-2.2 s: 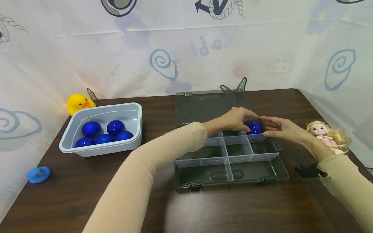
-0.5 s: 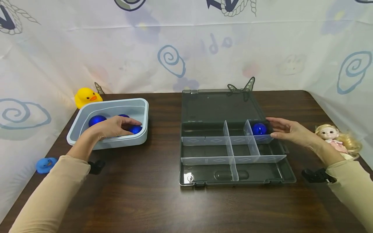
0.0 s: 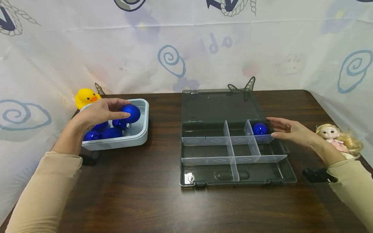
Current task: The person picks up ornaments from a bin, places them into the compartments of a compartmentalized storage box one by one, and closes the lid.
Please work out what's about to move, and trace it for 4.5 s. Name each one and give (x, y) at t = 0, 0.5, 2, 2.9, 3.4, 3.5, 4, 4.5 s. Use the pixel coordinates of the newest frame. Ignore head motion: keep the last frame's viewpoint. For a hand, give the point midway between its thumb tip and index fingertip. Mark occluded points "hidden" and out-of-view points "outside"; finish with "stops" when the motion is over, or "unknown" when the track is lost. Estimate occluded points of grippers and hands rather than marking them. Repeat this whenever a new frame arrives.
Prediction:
glittery blue ball ornament: (131, 113) (181, 97) (238, 128) stops
shiny blue ball ornament: (121, 124) (121, 124) (121, 124) (121, 124) (121, 124) (121, 124) (126, 122) (130, 114)
left hand: (127, 109) (177, 93) (235, 125) (199, 113) (127, 108) (122, 110) (124, 117) (127, 109)

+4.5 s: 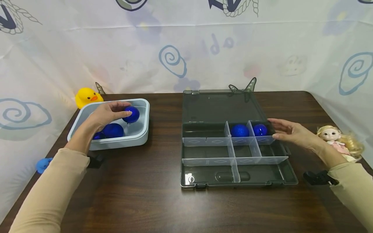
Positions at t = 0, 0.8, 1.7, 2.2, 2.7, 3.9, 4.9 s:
shiny blue ball ornament: (131, 115) (194, 109) (208, 131) (210, 132) stops
glittery blue ball ornament: (113, 131) (113, 131) (113, 131) (113, 131) (113, 131) (121, 127) (209, 105)
left hand: (127, 109) (189, 104) (203, 127) (199, 126) (138, 113) (119, 121) (201, 99)

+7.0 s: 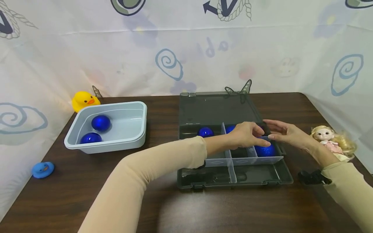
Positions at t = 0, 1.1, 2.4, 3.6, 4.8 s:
matte blue ball ornament: (101, 123) (101, 123) (111, 122) (142, 105) (246, 145)
left hand: (261, 139) (116, 118) (105, 119) (136, 103) (241, 142)

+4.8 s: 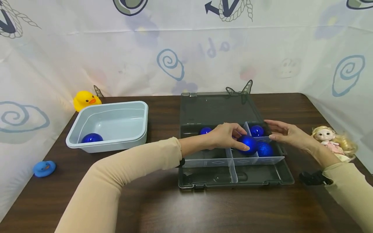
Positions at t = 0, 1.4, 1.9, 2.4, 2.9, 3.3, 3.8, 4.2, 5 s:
matte blue ball ornament: (247, 145) (241, 151) stops
shiny blue ball ornament: (92, 138) (92, 138) (92, 138) (92, 138) (92, 138) (97, 138) (103, 133) (118, 114) (199, 143)
left hand: (242, 142) (216, 136) (124, 122) (99, 124) (102, 129) (103, 133) (104, 124) (118, 107) (196, 137)

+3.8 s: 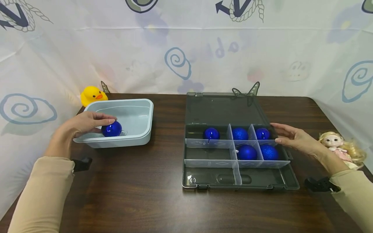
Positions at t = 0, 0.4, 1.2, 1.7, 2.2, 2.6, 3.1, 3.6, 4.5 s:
shiny blue ball ornament: (111, 129) (127, 111) (205, 143) (208, 149) (211, 151) (224, 154) stops
translucent gray storage box lid: (225, 109) (225, 109) (225, 109) (225, 109) (225, 109) (225, 109) (225, 109) (226, 110) (231, 97)
left hand: (111, 120) (125, 104) (202, 137) (205, 144) (205, 150) (196, 123) (181, 98) (181, 101) (184, 91)
right hand: (268, 131) (268, 131) (269, 131) (269, 131) (268, 131) (269, 130) (266, 111) (259, 107) (269, 98)

